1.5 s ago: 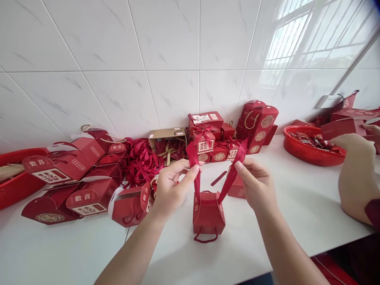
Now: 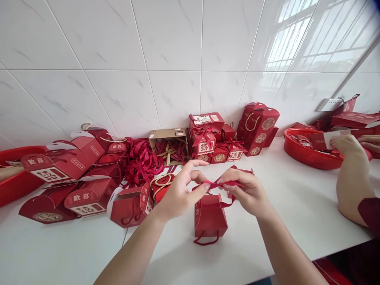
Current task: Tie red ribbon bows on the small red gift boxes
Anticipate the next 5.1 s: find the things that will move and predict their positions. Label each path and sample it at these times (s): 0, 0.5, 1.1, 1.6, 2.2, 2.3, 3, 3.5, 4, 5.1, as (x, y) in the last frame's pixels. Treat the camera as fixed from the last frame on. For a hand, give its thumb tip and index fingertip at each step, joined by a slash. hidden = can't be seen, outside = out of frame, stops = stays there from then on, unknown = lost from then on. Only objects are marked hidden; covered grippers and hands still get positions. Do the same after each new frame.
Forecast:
red satin ribbon: (215, 185) (208, 190) (213, 187) (212, 208) (212, 207) (212, 208) (215, 207) (218, 201) (214, 201) (213, 205)
left hand: (210, 183)/(209, 167) (204, 176)/(205, 170) (185, 181)/(185, 171) (160, 210)/(172, 210) (203, 207)/(198, 205) (203, 207)/(197, 209) (206, 208)/(200, 193) (209, 198)/(211, 185) (202, 203)/(202, 195) (210, 198)/(215, 207)
right hand: (224, 182)/(217, 185) (223, 187)/(212, 193) (248, 188)/(244, 189) (260, 209)/(260, 206) (220, 204)/(227, 214) (221, 203)/(230, 216) (238, 206)/(240, 221) (224, 204)/(219, 205) (217, 200)/(212, 204) (212, 206)/(206, 210)

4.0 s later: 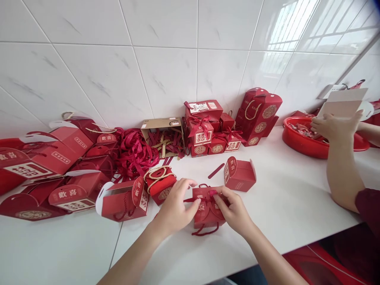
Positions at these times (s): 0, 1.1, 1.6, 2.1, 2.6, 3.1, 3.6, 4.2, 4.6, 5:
small red gift box with cord handles: (208, 208) (205, 215) (207, 213) (208, 213) (206, 213) (206, 213) (205, 218) (206, 222) stops
red satin ribbon: (211, 195) (209, 199) (210, 193) (209, 193) (208, 195) (208, 192) (209, 201) (210, 215) (207, 215) (204, 217)
left hand: (198, 198)/(198, 189) (207, 193)/(212, 202) (210, 187)/(203, 189) (204, 202)/(206, 203) (199, 200)/(203, 201) (201, 195)/(200, 190) (204, 204)/(206, 206) (203, 211)/(204, 214) (204, 211)/(201, 216) (197, 205)/(195, 210)
right hand: (215, 194)/(209, 198) (209, 200)/(203, 205) (210, 196)/(214, 214) (212, 196)/(217, 196) (210, 201)/(206, 199) (208, 198)/(204, 205) (212, 208)/(205, 209) (222, 226)/(224, 215) (211, 206)/(205, 201) (210, 219)/(205, 217)

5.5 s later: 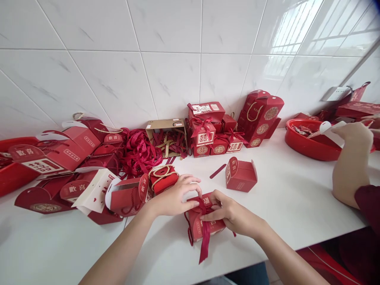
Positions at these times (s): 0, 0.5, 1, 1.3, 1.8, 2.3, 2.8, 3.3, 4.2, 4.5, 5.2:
red satin ribbon: (204, 211) (206, 212) (205, 214) (208, 207) (206, 208) (210, 204) stops
left hand: (198, 204)/(201, 200) (200, 213)/(197, 212) (207, 205)/(193, 208) (207, 203)/(193, 205) (206, 203)/(197, 209) (207, 206)/(196, 209) (209, 204)/(201, 208) (208, 203)/(194, 209) (207, 204)/(202, 207) stops

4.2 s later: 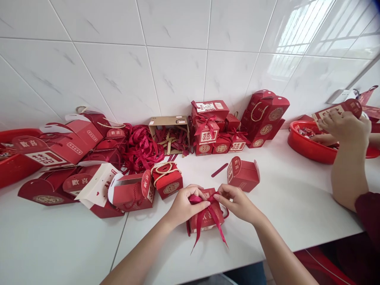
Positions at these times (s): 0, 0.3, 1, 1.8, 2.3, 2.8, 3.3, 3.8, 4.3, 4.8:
small red gift box with cord handles: (205, 212) (205, 212) (205, 213) (206, 211) (205, 212) (206, 213) (204, 214) (203, 212) (239, 154) (222, 131)
red satin ribbon: (210, 201) (210, 201) (212, 201) (210, 202) (210, 202) (208, 205) (201, 208) (199, 203) (241, 137) (224, 122)
left hand: (209, 202)/(203, 205) (208, 202)/(203, 206) (207, 205)/(204, 205) (207, 205)/(203, 206) (208, 204)/(198, 206) (207, 198)/(198, 206) (198, 188)/(198, 207) (193, 184)/(195, 199) (192, 194)/(193, 185) (192, 189)/(192, 185)
right hand: (215, 194)/(223, 202) (217, 193)/(223, 201) (223, 191)/(222, 200) (215, 190)/(220, 202) (215, 190)/(218, 201) (218, 192)/(218, 201) (205, 205)/(203, 208) (206, 203)/(204, 207) (245, 134)/(244, 139) (224, 115)/(224, 116)

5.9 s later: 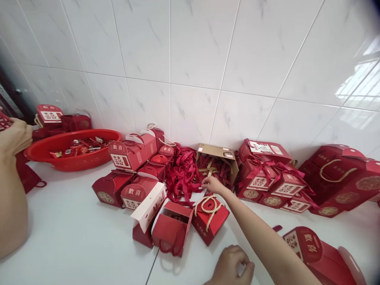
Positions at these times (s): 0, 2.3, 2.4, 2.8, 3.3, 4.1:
small red gift box with rounded flaps: (321, 260) (332, 261) (330, 271) (292, 275) (290, 274) (293, 283)
red satin ribbon: (197, 188) hidden hidden outside outside outside
left hand: (249, 268)/(250, 274) (334, 253)/(312, 221) (324, 255)/(314, 229) (278, 253)/(275, 231) (293, 269)/(306, 277) (298, 282)/(310, 280)

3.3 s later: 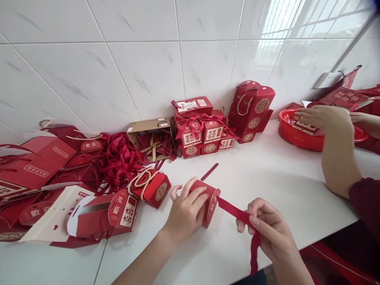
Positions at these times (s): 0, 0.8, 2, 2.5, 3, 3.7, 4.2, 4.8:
small red gift box with rounded flaps: (205, 202) (206, 207) (198, 208) (202, 218) (205, 218) (204, 219) stops
red satin ribbon: (245, 218) (236, 222) (213, 212) (223, 229) (226, 230) (225, 233) stops
left hand: (201, 199)/(210, 198) (203, 206)/(211, 199) (179, 196)/(180, 194) (178, 205)/(176, 199) (177, 210)/(175, 203) (175, 210)/(173, 203) (176, 213)/(174, 205) (176, 207)/(178, 202)
right hand: (250, 214)/(251, 218) (243, 218)/(245, 224) (253, 199)/(248, 216) (195, 197)/(202, 207) (195, 202)/(202, 211) (195, 203)/(200, 214) (196, 203)/(202, 213) (191, 206)/(192, 216)

